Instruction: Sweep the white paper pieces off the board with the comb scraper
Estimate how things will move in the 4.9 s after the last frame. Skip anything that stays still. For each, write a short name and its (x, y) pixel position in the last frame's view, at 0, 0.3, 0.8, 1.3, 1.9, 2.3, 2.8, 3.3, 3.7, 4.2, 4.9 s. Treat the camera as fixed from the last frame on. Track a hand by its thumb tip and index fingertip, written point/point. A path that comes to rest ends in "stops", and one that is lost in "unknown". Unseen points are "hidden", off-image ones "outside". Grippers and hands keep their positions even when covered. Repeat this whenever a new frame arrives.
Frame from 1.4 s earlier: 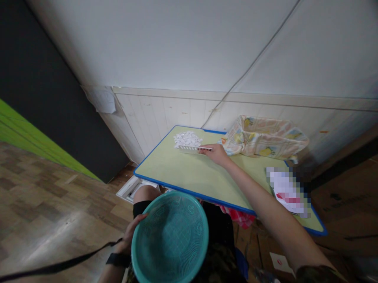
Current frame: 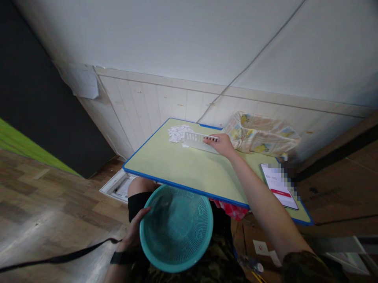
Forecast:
teal plastic colander: (177, 227) (178, 227) (178, 228) (178, 225) (174, 220) (172, 218) (173, 211) (172, 210) stops
white slotted comb scraper: (200, 142) (202, 142) (205, 140) (196, 142) (195, 144) (195, 149) (193, 151) (215, 161) (205, 161) (204, 174) (204, 180)
left hand: (154, 209)/(157, 213) (155, 208)/(157, 211) (154, 208)/(157, 210) (154, 207)/(158, 210) (151, 205)/(156, 203) (149, 204)/(152, 206) (150, 204)/(154, 202) (149, 204)/(151, 203) (147, 203)/(149, 203) (147, 204)/(152, 199) (147, 203)/(151, 200)
right hand: (205, 140)/(206, 143) (206, 139)/(208, 142) (208, 137)/(211, 141) (200, 143)/(202, 146) (199, 146)/(198, 143) (200, 151)/(198, 148) (198, 151)/(197, 148) (220, 164)/(218, 161) (210, 166)/(207, 163) (210, 179)/(204, 175) (212, 185)/(205, 182)

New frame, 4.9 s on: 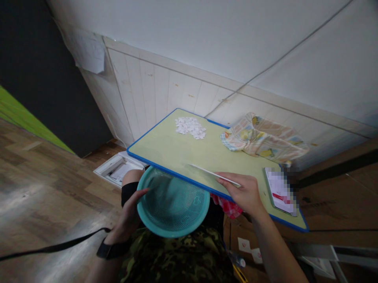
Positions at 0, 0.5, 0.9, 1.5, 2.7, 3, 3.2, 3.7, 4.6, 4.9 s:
white slotted comb scraper: (214, 175) (208, 170) (210, 175) (213, 182) (215, 185) (217, 171) (207, 151) (206, 153) (202, 160) (203, 161)
left hand: (150, 190)/(155, 187) (151, 190)/(154, 191) (151, 191)/(156, 191) (151, 191)/(154, 194) (149, 192)/(154, 193) (148, 196)/(152, 194) stops
right hand: (222, 181)/(216, 177) (215, 175)/(210, 170) (217, 181)/(212, 176) (219, 185)/(213, 181) (223, 191)/(217, 187) (222, 175)/(219, 171) (213, 156)/(210, 152) (212, 159)/(208, 154) (210, 163)/(205, 159) (210, 164)/(206, 161)

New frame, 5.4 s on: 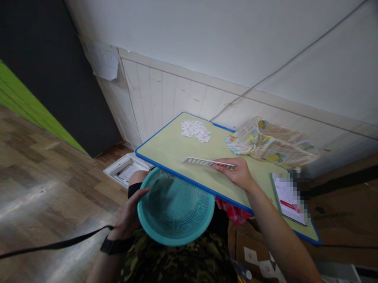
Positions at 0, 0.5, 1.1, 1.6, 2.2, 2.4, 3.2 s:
teal plastic colander: (176, 205) (176, 205) (176, 205) (175, 203) (174, 202) (174, 202) (165, 231)
white slotted comb scraper: (209, 164) (207, 170) (212, 159) (209, 160) (206, 179) (206, 181) (220, 142)
left hand: (152, 191)/(153, 193) (152, 190)/(155, 193) (151, 190)/(155, 193) (151, 189)/(153, 193) (149, 190)/(150, 192) (149, 194)/(151, 192) (144, 209)/(147, 211)
right hand: (215, 168)/(211, 164) (216, 172)/(213, 168) (218, 162)/(216, 159) (215, 165)/(212, 160) (213, 183)/(207, 179) (214, 185)/(208, 181) (225, 142)/(225, 139)

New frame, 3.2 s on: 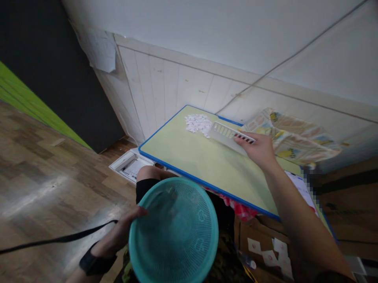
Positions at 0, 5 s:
teal plastic colander: (174, 233) (165, 214)
white slotted comb scraper: (230, 138) (204, 139)
left hand: (151, 210)/(154, 212) (144, 200)/(150, 199)
right hand: (236, 139)/(235, 135) (212, 140)/(211, 138)

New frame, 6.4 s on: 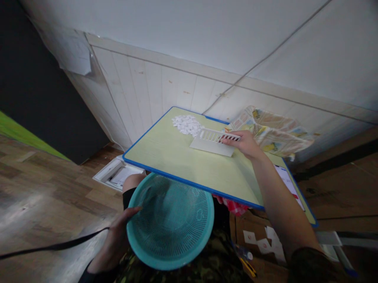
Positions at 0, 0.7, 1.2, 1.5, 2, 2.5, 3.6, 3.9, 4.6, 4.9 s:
teal plastic colander: (171, 219) (169, 216) (173, 216) (181, 217) stops
white slotted comb scraper: (215, 142) (215, 147) (216, 154) (217, 158) (216, 160) (217, 163) (213, 163) (218, 164) (216, 166) (212, 166)
left hand: (144, 208)/(145, 208) (141, 210)/(148, 200) (145, 216)/(153, 206) (153, 212)/(159, 206) (152, 211)/(156, 206) (151, 209)/(156, 207) (152, 210)/(159, 202) (151, 209)/(156, 204) stops

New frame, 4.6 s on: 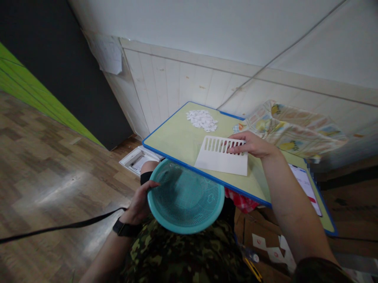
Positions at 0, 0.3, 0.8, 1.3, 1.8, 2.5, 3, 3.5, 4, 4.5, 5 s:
white slotted comb scraper: (223, 156) (219, 155) (214, 136) (207, 151) (207, 154) (218, 141) (217, 139) (220, 145) (219, 150) stops
left hand: (161, 184)/(166, 180) (161, 185)/(165, 182) (160, 184)/(163, 183) (156, 182)/(157, 181) (156, 181)/(156, 182) (156, 181)/(159, 181) (159, 183)/(160, 183) stops
right hand: (231, 153)/(223, 147) (228, 152)/(221, 146) (222, 137)/(221, 129) (213, 148)/(211, 141) (213, 152)/(210, 144) (225, 141)/(224, 132) (224, 138)/(222, 131) (226, 144)/(223, 136) (227, 149)/(222, 141) (224, 151)/(219, 142) (225, 151)/(219, 143)

